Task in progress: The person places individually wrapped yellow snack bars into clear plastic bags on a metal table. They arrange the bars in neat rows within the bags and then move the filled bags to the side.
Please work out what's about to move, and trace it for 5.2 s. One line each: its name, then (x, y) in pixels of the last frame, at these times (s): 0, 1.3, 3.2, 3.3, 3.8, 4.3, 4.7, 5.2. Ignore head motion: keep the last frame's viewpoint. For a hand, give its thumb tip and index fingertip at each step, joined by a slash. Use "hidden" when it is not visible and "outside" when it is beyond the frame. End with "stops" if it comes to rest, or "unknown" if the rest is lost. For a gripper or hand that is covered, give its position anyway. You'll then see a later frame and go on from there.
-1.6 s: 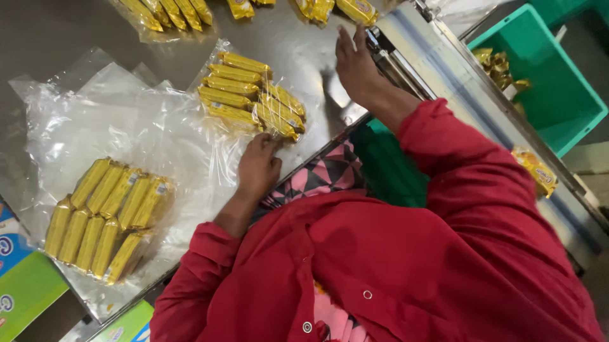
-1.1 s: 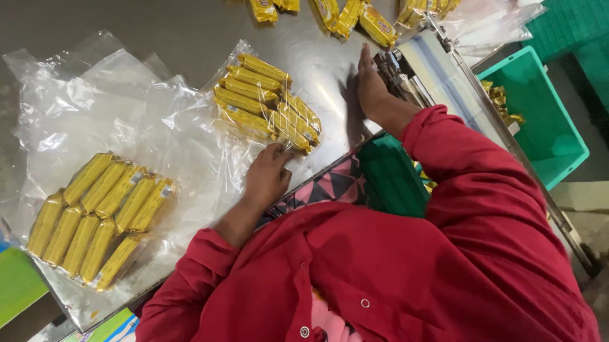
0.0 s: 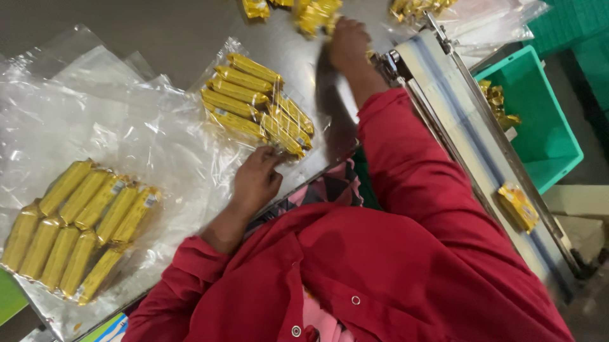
clear plastic bag: (255, 106) (248, 96) outside stops
clear plastic bag: hidden hidden (273, 107) (275, 108) (272, 111) (274, 113) (247, 110) (245, 103)
bunch of yellow snack bars: (317, 15) (312, 171) hidden hidden hidden hidden hidden hidden
bunch of yellow snack bars: hidden hidden (425, 86) (444, 96) (457, 103) (371, 98) (286, 135) (285, 135)
left hand: (275, 174)/(284, 157) (274, 169)/(272, 145) (261, 163)/(255, 157) (256, 164)/(260, 155) (259, 165)/(251, 161) (269, 166)/(266, 162) (244, 157)/(245, 145) (272, 165)/(268, 146)
right hand: (333, 46)/(345, 28) (312, 163)/(315, 145) (411, 94)/(425, 81) (433, 96)/(441, 78) (438, 112)/(457, 97) (381, 110)/(361, 87) (280, 151)/(294, 120) (285, 148)/(291, 119)

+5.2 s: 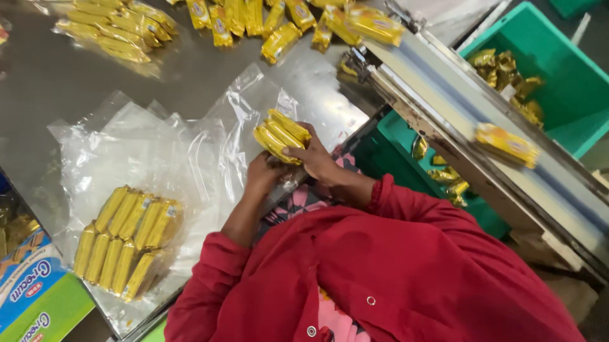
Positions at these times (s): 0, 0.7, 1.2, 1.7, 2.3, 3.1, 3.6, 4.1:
clear plastic bag: (252, 119) (254, 120) (280, 106) (292, 107) (291, 102) (274, 100) (276, 107) (277, 106)
bunch of yellow snack bars: (283, 137) (284, 135) (285, 114) (246, 117) stops
pair of yellow snack bars: hidden hidden hidden (471, 91) (378, 95) (289, 86) stops
left hand: (285, 167)/(280, 151) (282, 167)/(276, 137) (281, 168)/(280, 148) (288, 164)/(278, 138) (278, 161)/(278, 140) (273, 162)/(275, 140) (264, 163)/(269, 144) (265, 165)/(267, 137)
right hand: (287, 149)/(291, 123) (290, 157)/(295, 129) (293, 138)/(303, 132) (417, 92)/(435, 61) (376, 115)/(369, 86) (294, 162)/(286, 152) unknown

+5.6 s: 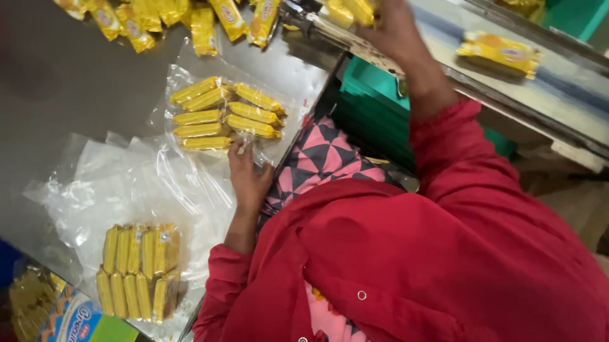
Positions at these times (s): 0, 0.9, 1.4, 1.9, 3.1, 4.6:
clear plastic bag: (226, 114) (104, 86) stops
clear plastic bag: hidden (216, 154) (230, 123) (219, 129) (213, 131) (235, 100)
pair of yellow snack bars: (349, 11) (125, 103) stops
bunch of yellow snack bars: hidden hidden (395, 5) hidden (251, 155) (223, 100)
left hand: (267, 163)/(250, 139) (269, 157)/(260, 152) (256, 149)/(257, 145) (252, 155)/(250, 152) (246, 164)/(227, 144) (247, 149)/(244, 132)
right hand: (351, 28)/outside (243, 118)/(217, 97) (391, 30)/(393, 3) unknown

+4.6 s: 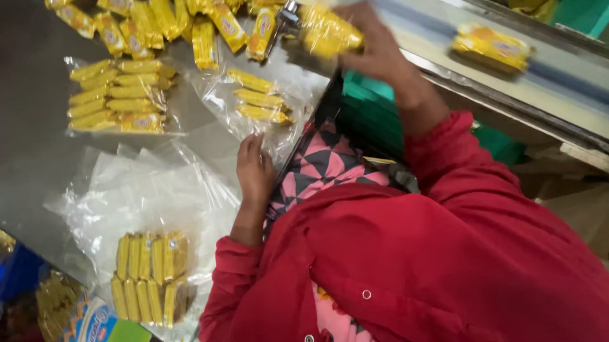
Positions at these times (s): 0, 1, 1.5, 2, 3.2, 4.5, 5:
clear plastic bag: (252, 105) (241, 112) (239, 112) (238, 107) (226, 121) (148, 109) (148, 109)
pair of yellow snack bars: (329, 32) (113, 98) stops
bunch of yellow snack bars: hidden (343, 7) (322, 71) (305, 123) (160, 78) stops
pair of yellow snack bars: hidden hidden hidden hidden (293, 19) (167, 118) (167, 118)
left hand: (264, 152)/(261, 136) (273, 158)/(267, 127) (271, 155)/(262, 129) (278, 154)/(270, 121) (275, 155)/(251, 124) (261, 165)/(260, 156) (262, 147)/(261, 145)
right hand: (340, 64)/(341, 17) (358, 16)/outside unknown

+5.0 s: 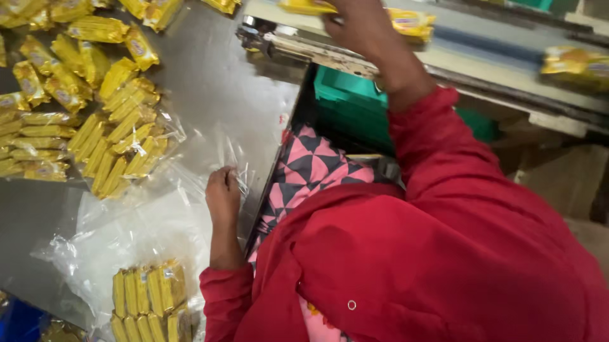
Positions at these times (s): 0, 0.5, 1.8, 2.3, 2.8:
clear plastic bag: (205, 161) (201, 167) (192, 188) (193, 153) (195, 148)
bunch of yellow snack bars: (309, 6) (323, 22) (183, 197) (197, 161) (197, 161)
left hand: (232, 174)/(232, 170) (238, 173)/(233, 178) (253, 193)/(250, 173) (242, 182)/(227, 158) (235, 188)/(236, 177)
right hand: (328, 21)/(321, 3) (333, 34)/(332, 6) (232, 187)/(213, 159) (254, 125)/(256, 113) unknown

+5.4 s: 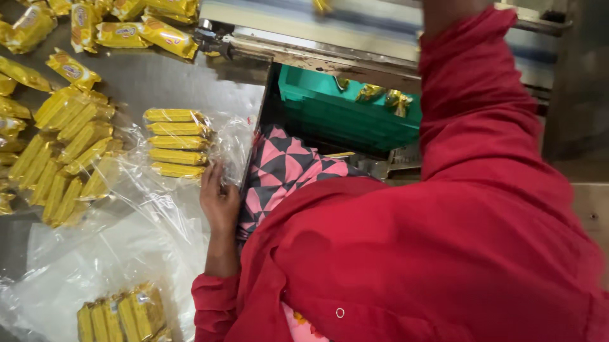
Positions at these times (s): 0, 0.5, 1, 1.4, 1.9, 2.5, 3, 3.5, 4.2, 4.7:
clear plastic bag: (190, 147) (186, 148) (165, 158) (147, 173) (178, 148) (165, 155) (133, 174) (130, 158) (75, 154) (75, 154)
clear plastic bag: hidden hidden hidden hidden hidden hidden hidden (173, 191) (170, 169) (203, 153)
bunch of yellow snack bars: hidden (272, 15) (229, 49) (243, 133) (202, 136) (202, 136) (202, 136) hidden hidden hidden
pair of yellow snack bars: hidden hidden hidden hidden hidden (237, 59) (213, 160) hidden hidden hidden
left hand: (226, 185)/(220, 160) (227, 183)/(215, 161) (221, 183)/(203, 164) (239, 183)/(230, 153) (237, 181)/(218, 160) (232, 182)/(209, 162) (234, 179)/(215, 156) (208, 196)/(199, 200) (203, 198)/(188, 197) (225, 193)/(187, 178)

